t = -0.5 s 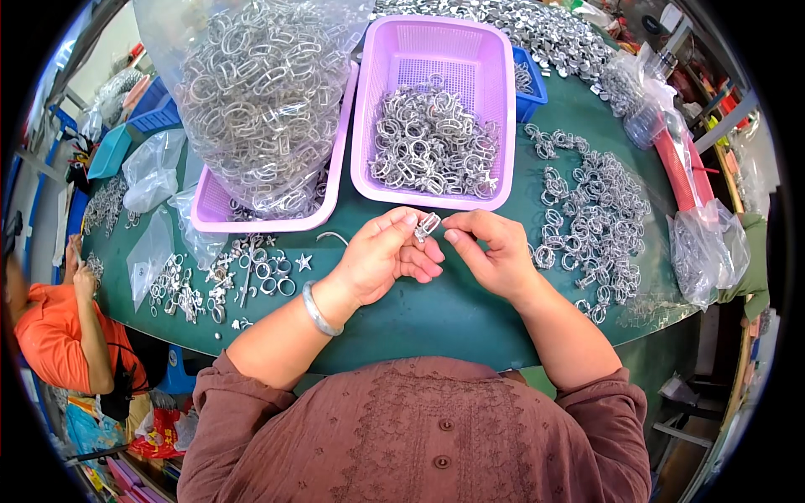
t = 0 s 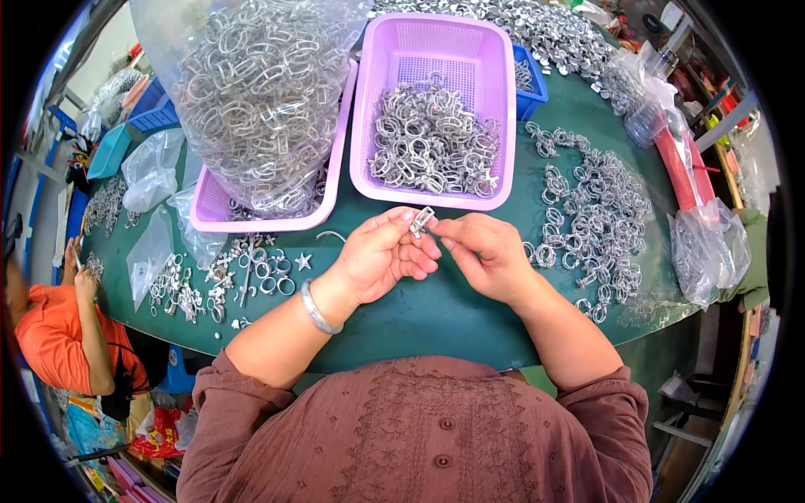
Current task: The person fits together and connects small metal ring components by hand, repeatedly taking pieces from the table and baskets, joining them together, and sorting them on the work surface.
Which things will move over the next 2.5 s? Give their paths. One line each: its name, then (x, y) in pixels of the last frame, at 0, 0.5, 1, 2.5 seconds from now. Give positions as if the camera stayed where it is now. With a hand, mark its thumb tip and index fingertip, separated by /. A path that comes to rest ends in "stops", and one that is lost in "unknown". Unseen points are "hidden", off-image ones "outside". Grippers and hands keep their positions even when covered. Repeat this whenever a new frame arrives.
small silver metal ring assembly: (423, 223) (424, 225) (429, 238) (436, 220)
left hand: (403, 211)/(430, 221) (405, 214)/(430, 226) (414, 226)/(431, 238) (424, 232)/(433, 228)
right hand: (450, 242)/(437, 225) (449, 246)/(435, 227) (446, 246)/(437, 221) (445, 237)/(450, 210)

